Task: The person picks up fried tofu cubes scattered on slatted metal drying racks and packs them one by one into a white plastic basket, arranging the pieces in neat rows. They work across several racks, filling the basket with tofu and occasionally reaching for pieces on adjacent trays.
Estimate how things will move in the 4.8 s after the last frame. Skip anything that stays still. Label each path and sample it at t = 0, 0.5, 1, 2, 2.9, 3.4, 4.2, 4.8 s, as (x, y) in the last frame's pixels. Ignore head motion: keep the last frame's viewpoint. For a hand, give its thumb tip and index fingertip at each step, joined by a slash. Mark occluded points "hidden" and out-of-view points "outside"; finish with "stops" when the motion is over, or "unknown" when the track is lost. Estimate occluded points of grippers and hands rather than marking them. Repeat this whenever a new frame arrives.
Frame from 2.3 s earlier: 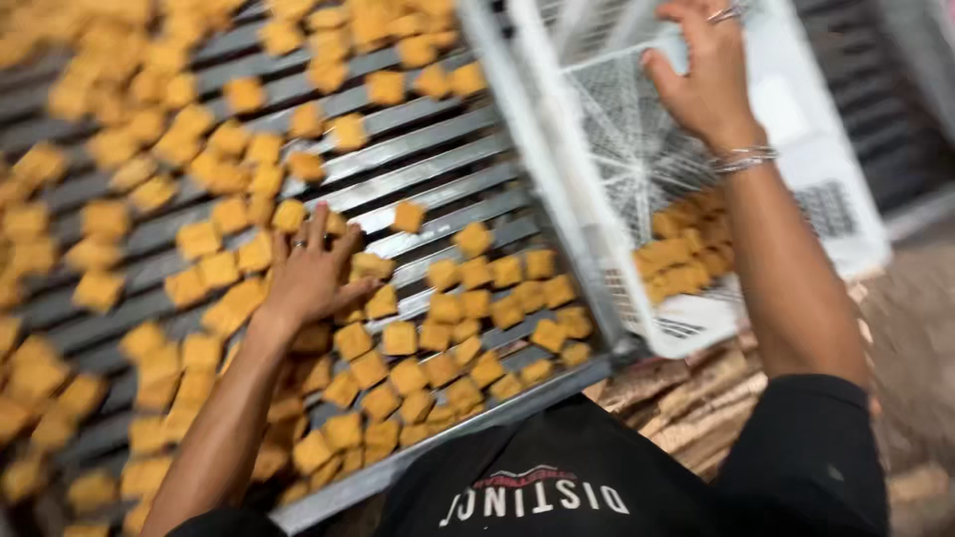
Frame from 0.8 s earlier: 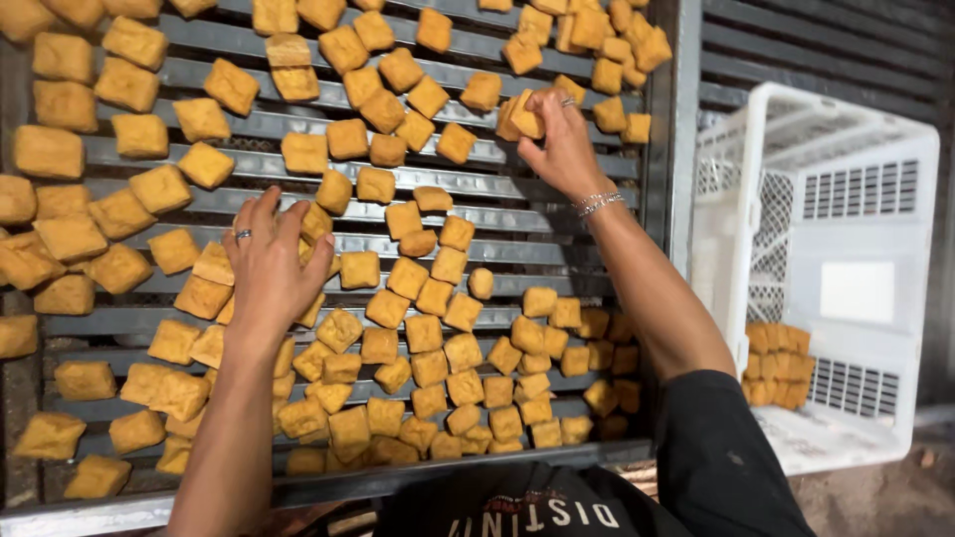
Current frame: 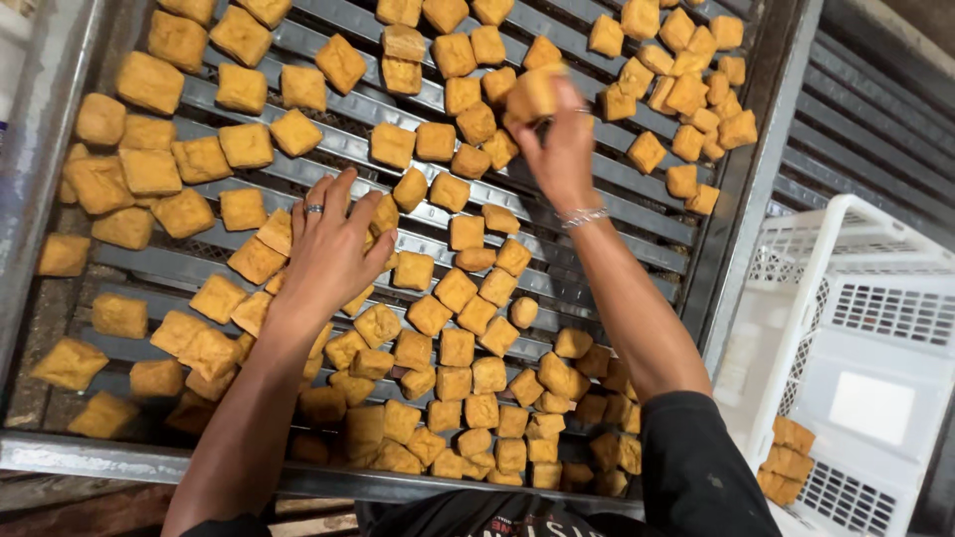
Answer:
stack of fried tofu cubes: (536, 95) (565, 81) (532, 56) hidden (711, 414) (709, 423) hidden hidden
left hand: (388, 237)/(374, 196) (398, 247)/(384, 199) (401, 242)/(390, 193) (820, 455)/(835, 424) (680, 396)/(676, 380) (722, 444)/(721, 430) (688, 374)/(693, 349) (473, 266)/(477, 252)
right hand: (514, 122)/(567, 70) (526, 103)/(593, 41) (495, 93)/(565, 0) (703, 408)/(697, 387) (746, 436)/(732, 410) (784, 402)/(779, 372) (706, 430)/(701, 409) (720, 83)/(746, 60)

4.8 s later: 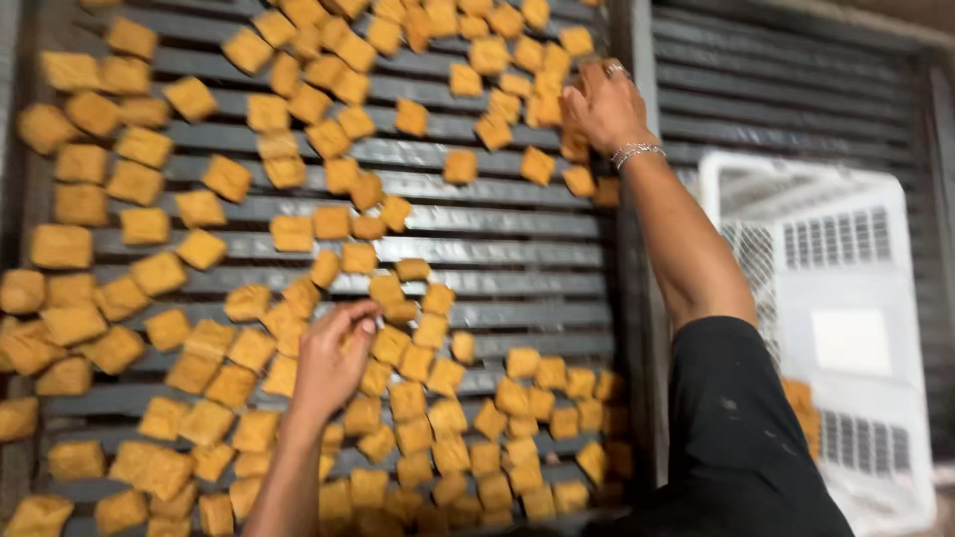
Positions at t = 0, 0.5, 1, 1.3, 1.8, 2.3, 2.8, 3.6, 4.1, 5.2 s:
stack of fried tofu cubes: hidden hidden hidden (565, 281) (516, 297) (565, 291) (571, 236) (551, 195) (528, 195) (746, 342)
left hand: (371, 320)/(375, 306) (343, 317)/(347, 302) (345, 312)/(348, 297) (354, 314)/(357, 299) (352, 315)/(355, 300) (347, 313)/(347, 300) (349, 317)/(349, 303) (345, 316)/(342, 299) (353, 306)/(352, 291) (812, 373)/(779, 345)
right hand: (556, 92)/(575, 65) (522, 211)/(522, 169) (572, 254)/(574, 231) (567, 292)/(575, 281) (519, 312)/(526, 299) (569, 306)/(570, 286) (557, 256)/(581, 231) (519, 212)/(581, 175) (493, 216)/(556, 163) (764, 358)/(727, 349)

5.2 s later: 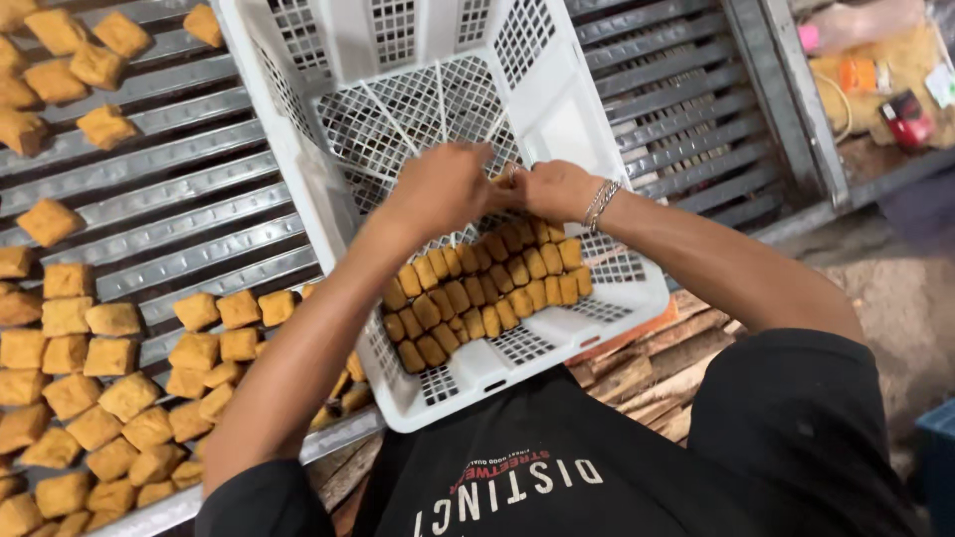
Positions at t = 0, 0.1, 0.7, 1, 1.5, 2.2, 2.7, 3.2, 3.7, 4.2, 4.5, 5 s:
stack of fried tofu cubes: (506, 188) (502, 206) (489, 220) (492, 220) (521, 203) (507, 210) stops
fried tofu cube: hidden hidden hidden hidden hidden hidden hidden (8, 266) (246, 354) (894, 62) hidden hidden
handful of fried tofu cubes: hidden hidden hidden hidden (298, 332) (323, 335) (157, 281) (110, 265) hidden hidden hidden hidden
left hand: (505, 194)/(476, 177) (499, 205)/(486, 201) (474, 227)/(461, 230) (470, 235)/(465, 230) (501, 234)/(491, 228) (342, 395)/(351, 361) (154, 284)/(146, 250) (10, 286)/outside (242, 368)/(229, 291) (319, 369)/(332, 350) (346, 388)/(360, 356) (366, 387)/(384, 364)
right hand: (521, 197)/(485, 202) (519, 206)/(494, 209) (500, 215)/(493, 209) (504, 213)/(495, 205) (501, 172)/(478, 141) (352, 196)/(338, 172) (371, 190)/(362, 164) (443, 178)/(438, 155) (264, 401)/(235, 407) (915, 49)/outside (808, 64)/(891, 39) (659, 73)/(680, 49)

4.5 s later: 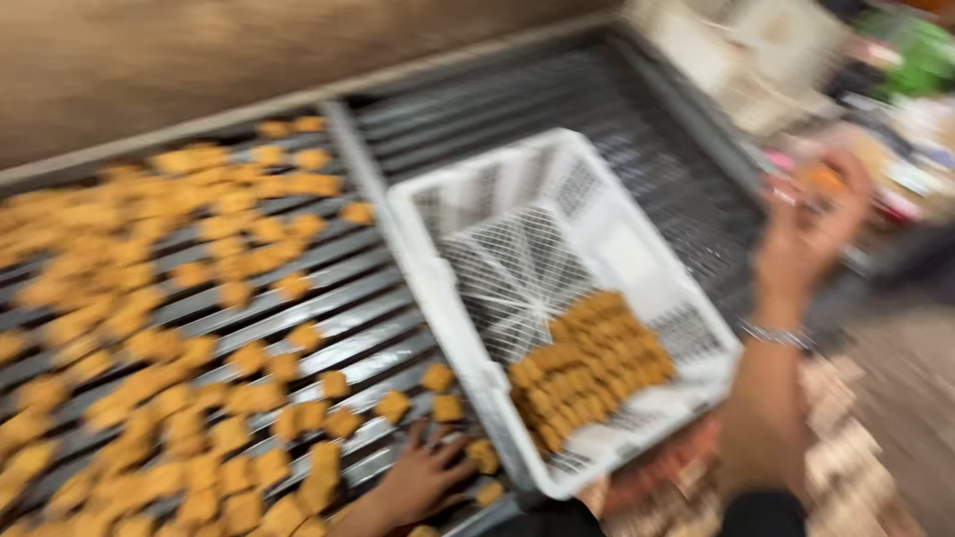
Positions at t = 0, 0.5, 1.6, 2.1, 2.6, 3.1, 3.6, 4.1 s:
stack of fried tofu cubes: hidden hidden hidden hidden (363, 429) (375, 425) (321, 383) (325, 352)
left hand: (463, 500)/(474, 465) (480, 498)/(495, 470) (420, 391)/(424, 359) (236, 428)/(230, 415) (138, 463)/(133, 451) (133, 464)/(130, 455) stops
right hand: (785, 181)/(832, 161) (683, 202)/(693, 185) (550, 272)/(545, 264) (403, 466)/(394, 455) (370, 431)/(377, 409) (385, 437)/(380, 421) (341, 399)/(328, 376) (332, 378)/(325, 342)

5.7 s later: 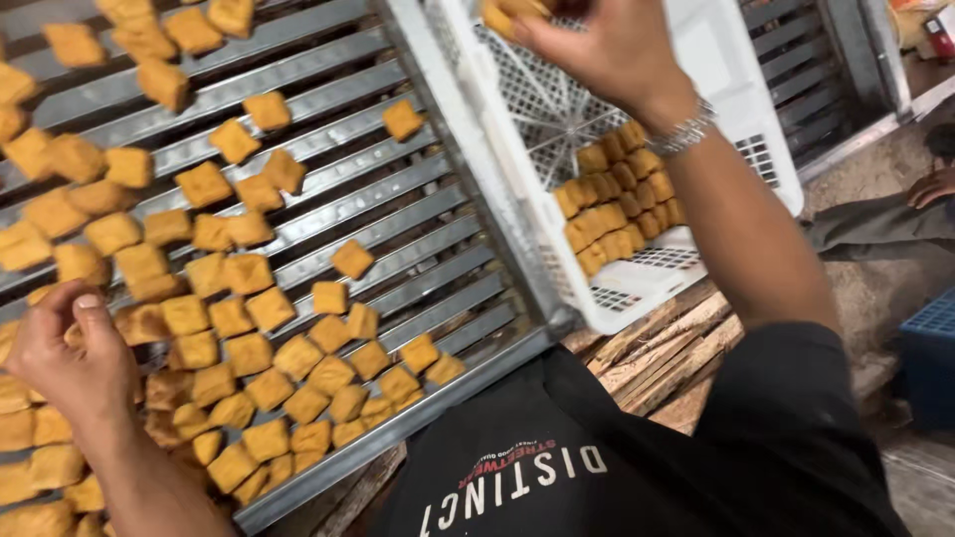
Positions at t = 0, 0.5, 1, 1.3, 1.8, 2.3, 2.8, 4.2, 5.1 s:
stack of fried tofu cubes: (515, 13) (523, 151) (543, 176) (556, 172) hidden hidden hidden hidden hidden
stack of fried tofu cubes: hidden hidden hidden hidden hidden (356, 107) (250, 129) (179, 114) (537, 12)
left hand: (88, 316)/(92, 302) (488, 133)/(489, 111) (526, 190)/(520, 178) (543, 175)/(534, 165) (521, 178)/(537, 143) (163, 264)/(165, 249) (139, 276)/(135, 262) (86, 286)/(83, 272) (121, 268)/(130, 263)
right hand: (524, 36)/(540, 5) (559, 165)/(529, 150) (584, 176)/(578, 173) (575, 159)/(561, 154) (464, 69)/(443, 51) (370, 112)/(355, 94) (275, 141)/(242, 114) (206, 170)/(156, 88) (534, 72)/outside

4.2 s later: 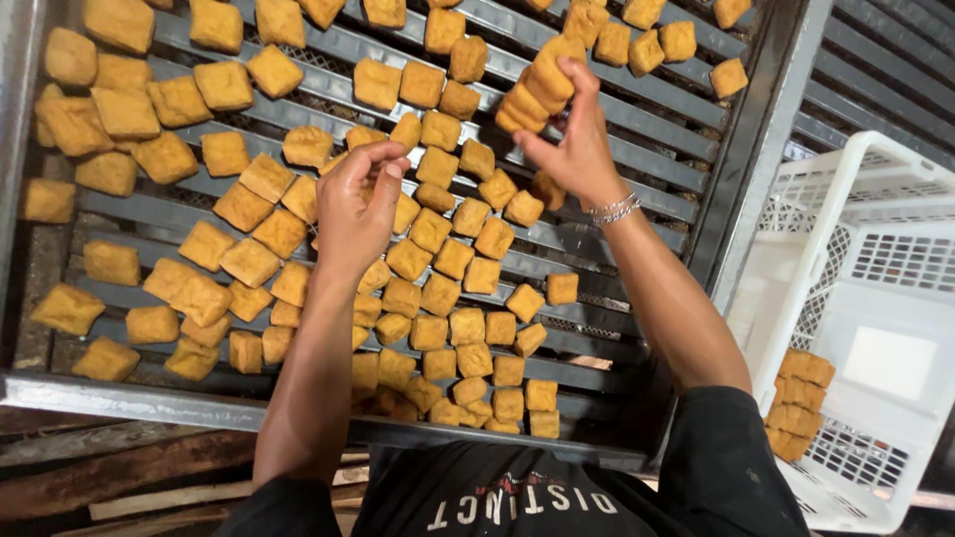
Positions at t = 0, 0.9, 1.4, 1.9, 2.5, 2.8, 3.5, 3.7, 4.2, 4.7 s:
stack of fried tofu cubes: (540, 88) (894, 280) (790, 302) (772, 334) (782, 332) (817, 345) stops
stack of fried tofu cubes: hidden hidden hidden hidden hidden hidden (555, 168) (545, 182) (484, 173) (501, 233)
left hand: (394, 163)/(399, 150) (413, 163)/(418, 163) (874, 333)/(885, 321) (758, 333)/(743, 327) (774, 332)/(757, 322) (832, 391)/(870, 363) (348, 360)/(344, 352) (350, 361)/(347, 352) stops
right hand: (514, 137)/(555, 65) (840, 307)/outside (807, 337)/(792, 300) (803, 344)/(779, 328) (838, 337)/(836, 301) (880, 309)/(880, 291) (552, 188)/(562, 160) (541, 203)/(543, 174) (485, 204)/(484, 159) (503, 263)/(504, 220)

